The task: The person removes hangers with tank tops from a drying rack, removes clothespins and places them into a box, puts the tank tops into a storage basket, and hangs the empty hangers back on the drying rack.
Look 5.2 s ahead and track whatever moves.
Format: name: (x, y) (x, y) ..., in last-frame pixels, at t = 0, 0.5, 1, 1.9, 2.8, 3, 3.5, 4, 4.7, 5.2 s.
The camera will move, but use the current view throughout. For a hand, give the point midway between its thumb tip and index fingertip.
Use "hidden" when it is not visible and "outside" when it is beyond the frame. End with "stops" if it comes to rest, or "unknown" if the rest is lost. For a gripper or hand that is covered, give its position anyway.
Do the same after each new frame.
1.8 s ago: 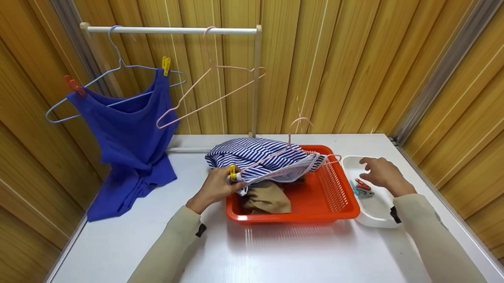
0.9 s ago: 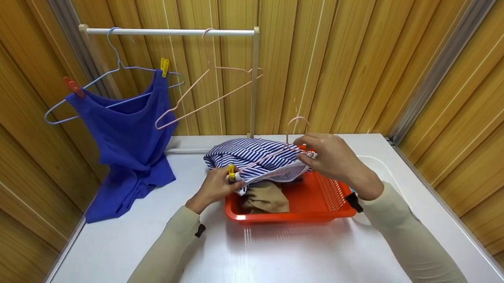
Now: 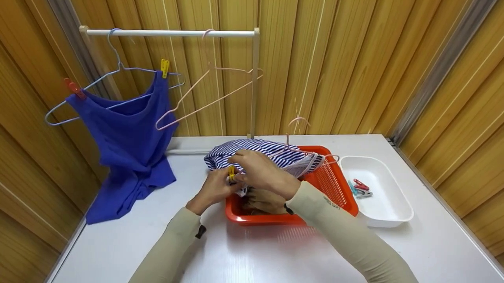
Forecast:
yellow clothespin: (232, 173) (232, 175) (240, 160) (345, 152) (358, 198) stops
right hand: (235, 172) (238, 173) (247, 163) (349, 154) (367, 184) (356, 169) (320, 160) (323, 160) (332, 158) (340, 158)

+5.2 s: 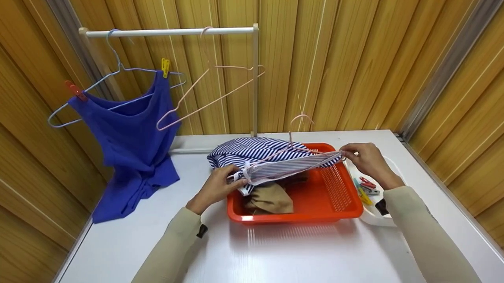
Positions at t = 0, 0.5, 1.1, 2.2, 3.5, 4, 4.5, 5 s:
left hand: (249, 181) (247, 182) (244, 179) (244, 179) (243, 178) (254, 169) (236, 169) (220, 181)
right hand: (345, 155) (349, 155) (346, 159) (344, 157) (329, 161) (329, 162) (332, 162) (334, 163)

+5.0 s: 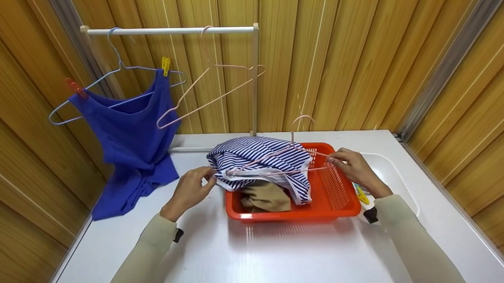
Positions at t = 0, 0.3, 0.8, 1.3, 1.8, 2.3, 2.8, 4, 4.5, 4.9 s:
pink wire hanger: (287, 155) (287, 156) (284, 158) (282, 158) (277, 156) (262, 152) (246, 148) (194, 110) (190, 96) (201, 81)
left hand: (219, 180) (219, 188) (227, 188) (237, 177) (232, 177) (216, 176) (199, 173) (145, 152) (145, 138) (157, 120)
right hand: (332, 162) (333, 163) (329, 164) (327, 164) (332, 164) (336, 172) (342, 170) stops

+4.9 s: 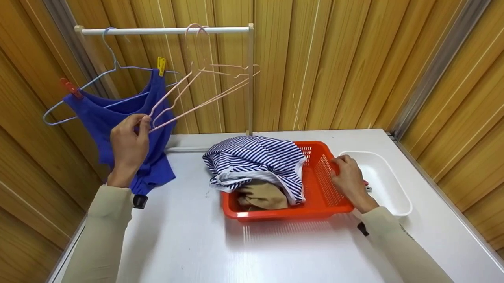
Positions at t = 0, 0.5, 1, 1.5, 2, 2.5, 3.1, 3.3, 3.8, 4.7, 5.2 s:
pink wire hanger: (197, 82) (208, 74) (212, 79) stops
left hand: (153, 120) (170, 108) (178, 111) (188, 120) (226, 171) (232, 182) (240, 166) (251, 172) (259, 202) (216, 161) (213, 151)

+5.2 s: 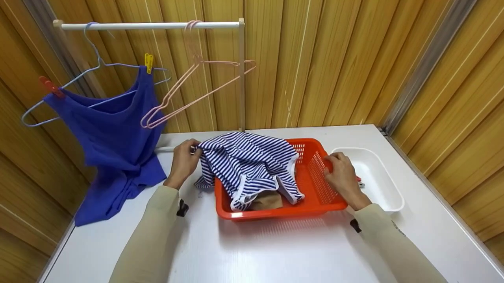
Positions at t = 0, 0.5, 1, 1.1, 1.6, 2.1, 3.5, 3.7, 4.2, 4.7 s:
left hand: (205, 150) (225, 142) (250, 183) (249, 187) (223, 171) (218, 183) (239, 172) (222, 154) (219, 154) (213, 141)

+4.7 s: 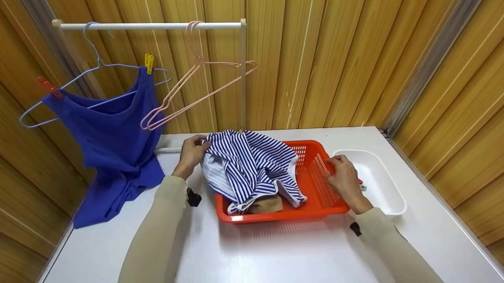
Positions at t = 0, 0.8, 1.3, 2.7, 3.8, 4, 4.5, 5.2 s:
navy and white striped tank top: (249, 168) (259, 169) (266, 176) stops
left hand: (213, 143) (249, 148) (262, 200) (182, 137) (71, 102) (63, 103) (52, 110) (74, 104)

